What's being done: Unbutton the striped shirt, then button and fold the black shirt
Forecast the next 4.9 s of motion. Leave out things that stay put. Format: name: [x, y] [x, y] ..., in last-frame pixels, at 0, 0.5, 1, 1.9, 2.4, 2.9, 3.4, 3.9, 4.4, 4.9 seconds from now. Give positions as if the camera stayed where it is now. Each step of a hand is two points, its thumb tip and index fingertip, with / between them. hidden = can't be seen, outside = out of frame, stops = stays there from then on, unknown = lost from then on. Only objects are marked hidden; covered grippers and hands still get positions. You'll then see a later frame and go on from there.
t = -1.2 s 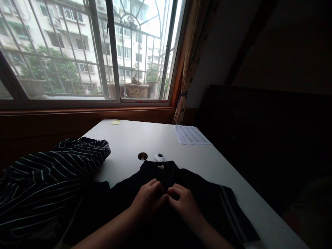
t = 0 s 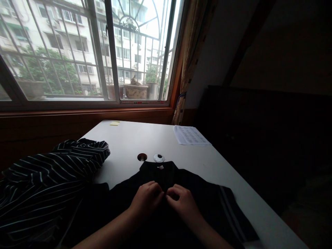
left hand: [161, 193]/[161, 196] [161, 195]/[162, 196] [160, 195]/[162, 196] [159, 195]/[161, 197] [159, 195]/[161, 197] [160, 194]/[160, 196] [159, 191]/[159, 193] [156, 187]/[158, 188] [155, 188]/[161, 185] [153, 188]/[160, 182]
right hand: [169, 196]/[168, 200] [169, 196]/[168, 199] [169, 196]/[168, 199] [169, 197]/[168, 201] [169, 197]/[168, 201] [169, 197]/[168, 200] [170, 193]/[170, 196] [168, 196]/[165, 193] [167, 202]/[159, 195] [167, 202]/[160, 198]

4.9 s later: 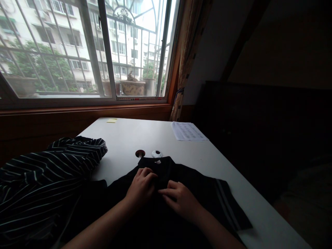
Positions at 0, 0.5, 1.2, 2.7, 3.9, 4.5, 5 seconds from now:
left hand: [151, 184]/[158, 178] [151, 184]/[159, 174] [152, 185]/[160, 184] [154, 179]/[158, 172] [152, 176]/[155, 178] [155, 184]/[163, 183] [152, 181]/[158, 182]
right hand: [165, 196]/[158, 193] [171, 185]/[165, 174] [171, 186]/[164, 177] [173, 184]/[170, 183] [174, 180]/[168, 178] [173, 179]/[169, 180] [173, 181]/[169, 181]

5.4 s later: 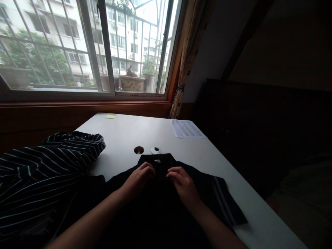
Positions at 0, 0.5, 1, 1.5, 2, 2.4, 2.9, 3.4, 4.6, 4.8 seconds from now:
left hand: [153, 175]/[155, 176] [155, 175]/[157, 176] [160, 178]/[159, 179] [160, 179]/[158, 178] [158, 179]/[158, 178] [159, 179]/[158, 178] [157, 179]/[158, 176] [159, 183]/[159, 180] [157, 178]/[158, 178] [158, 178]/[158, 178]
right hand: [172, 177]/[167, 178] [171, 178]/[165, 179] [169, 181]/[163, 182] [168, 182]/[162, 183] [166, 180]/[165, 180] [166, 180]/[168, 171] [165, 181]/[164, 171] [165, 181]/[164, 171] [168, 181]/[164, 174] [166, 182]/[162, 175]

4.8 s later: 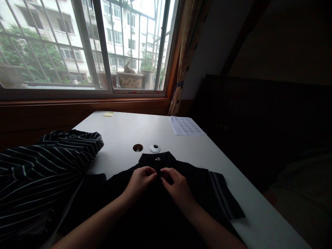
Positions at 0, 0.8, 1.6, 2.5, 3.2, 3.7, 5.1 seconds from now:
right hand: [165, 179]/[161, 172] [164, 179]/[161, 173] [163, 177]/[161, 173] [163, 176]/[164, 165] [163, 177]/[162, 168] stops

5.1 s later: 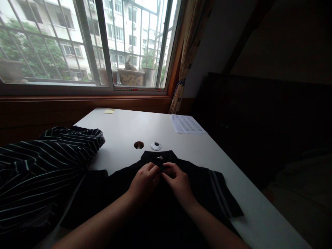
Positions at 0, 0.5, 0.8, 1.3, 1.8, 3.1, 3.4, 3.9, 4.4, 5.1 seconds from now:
left hand: [156, 175]/[158, 176] [156, 173]/[156, 173] [156, 171]/[156, 171] [156, 171]/[156, 171] [158, 173]/[157, 173] [157, 174]/[158, 174] [158, 173]/[158, 173] [157, 172]/[157, 173] [157, 169]/[156, 171] [158, 174]/[160, 167]
right hand: [163, 174]/[163, 166] [164, 173]/[166, 167] [163, 174]/[162, 175] [163, 173]/[161, 173] [164, 172]/[163, 173] [163, 174]/[162, 176] [163, 173]/[162, 176] [163, 173]/[163, 176] [169, 168]/[169, 165] [167, 171]/[163, 170]

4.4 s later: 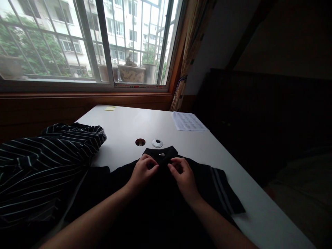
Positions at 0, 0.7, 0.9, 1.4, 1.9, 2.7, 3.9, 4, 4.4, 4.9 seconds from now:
left hand: [158, 166]/[158, 168] [159, 170]/[162, 164] [158, 169]/[160, 162] [151, 164]/[156, 161] [153, 167]/[159, 159] [149, 164]/[153, 161] [149, 158]/[149, 161] [150, 157]/[149, 160] [155, 164]/[157, 166] [153, 170]/[159, 166]
right hand: [171, 165]/[171, 162] [169, 168]/[165, 167] [171, 166]/[167, 164] [173, 167]/[167, 164] [165, 174]/[160, 163] [166, 174]/[162, 164] [162, 180]/[155, 169] [161, 180]/[155, 169] [167, 175]/[159, 169] [167, 175]/[159, 169]

